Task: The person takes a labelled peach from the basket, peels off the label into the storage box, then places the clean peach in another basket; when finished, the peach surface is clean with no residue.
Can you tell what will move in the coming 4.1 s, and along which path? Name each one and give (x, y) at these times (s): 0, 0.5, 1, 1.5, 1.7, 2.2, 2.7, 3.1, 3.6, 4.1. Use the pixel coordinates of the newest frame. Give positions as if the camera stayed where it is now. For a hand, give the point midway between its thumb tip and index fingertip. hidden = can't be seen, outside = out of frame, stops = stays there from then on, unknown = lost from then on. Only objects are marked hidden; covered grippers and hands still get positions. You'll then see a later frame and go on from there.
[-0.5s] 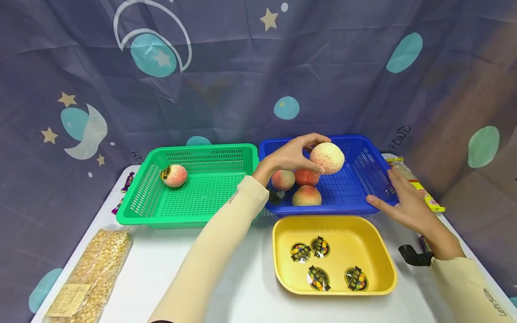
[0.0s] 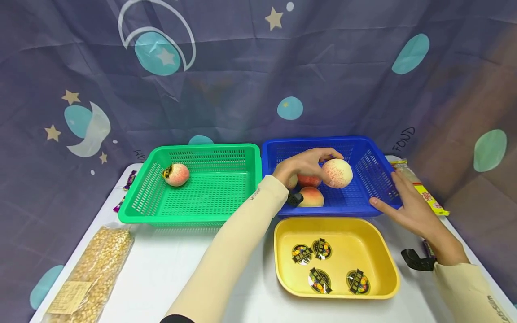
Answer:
pink and cream peach: (337, 173) (333, 186) (340, 189) stops
left hand: (346, 172) (343, 184) (342, 188) (340, 177) (337, 178) (309, 182) (246, 182) (190, 184) (159, 183) (153, 186)

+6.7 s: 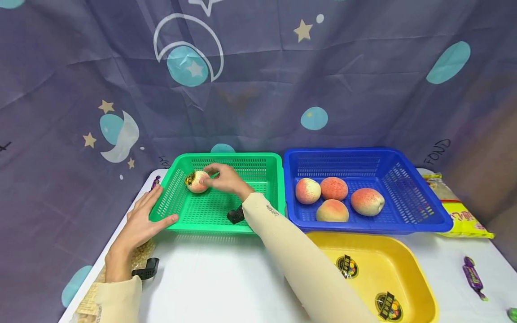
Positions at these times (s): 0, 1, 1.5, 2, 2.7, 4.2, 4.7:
pink and cream peach: (198, 182) (198, 185) (200, 186) (202, 186) (200, 171) (257, 234) (262, 267)
round black and yellow label: (190, 179) (191, 183) (195, 184) (198, 183) (195, 168) (257, 232) (259, 265)
left hand: (174, 201) (175, 201) (176, 200) (175, 200) (175, 200) (175, 200) (189, 200)
right hand: (208, 175) (201, 182) (202, 182) (203, 185) (201, 172) (260, 234) (265, 268)

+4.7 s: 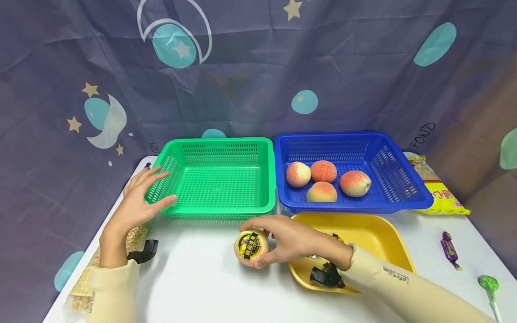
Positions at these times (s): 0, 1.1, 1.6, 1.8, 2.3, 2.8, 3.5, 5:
round black and yellow label: (249, 245) (257, 247) (260, 246) (263, 247) (272, 236) (344, 240) (356, 249) (356, 253)
left hand: (179, 185) (256, 247) (265, 249) (267, 250) (267, 251) (266, 251) stops
right hand: (255, 249) (261, 250) (268, 240) (270, 241) (282, 231) (356, 232) (367, 249) (420, 201)

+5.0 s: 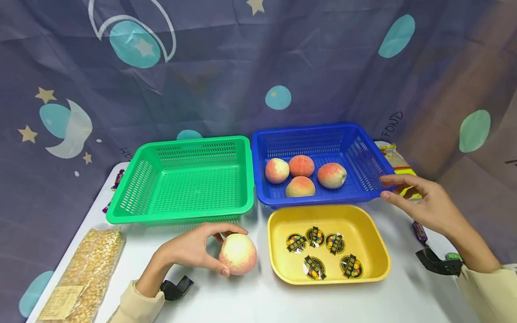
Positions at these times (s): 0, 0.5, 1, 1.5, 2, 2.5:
pink and cream peach: (238, 254) (243, 219) (272, 154) (285, 134) (282, 141) (283, 149)
left hand: (245, 254) (251, 218) (278, 152) (291, 133) (290, 140) (289, 146)
right hand: (391, 190) (386, 173) stops

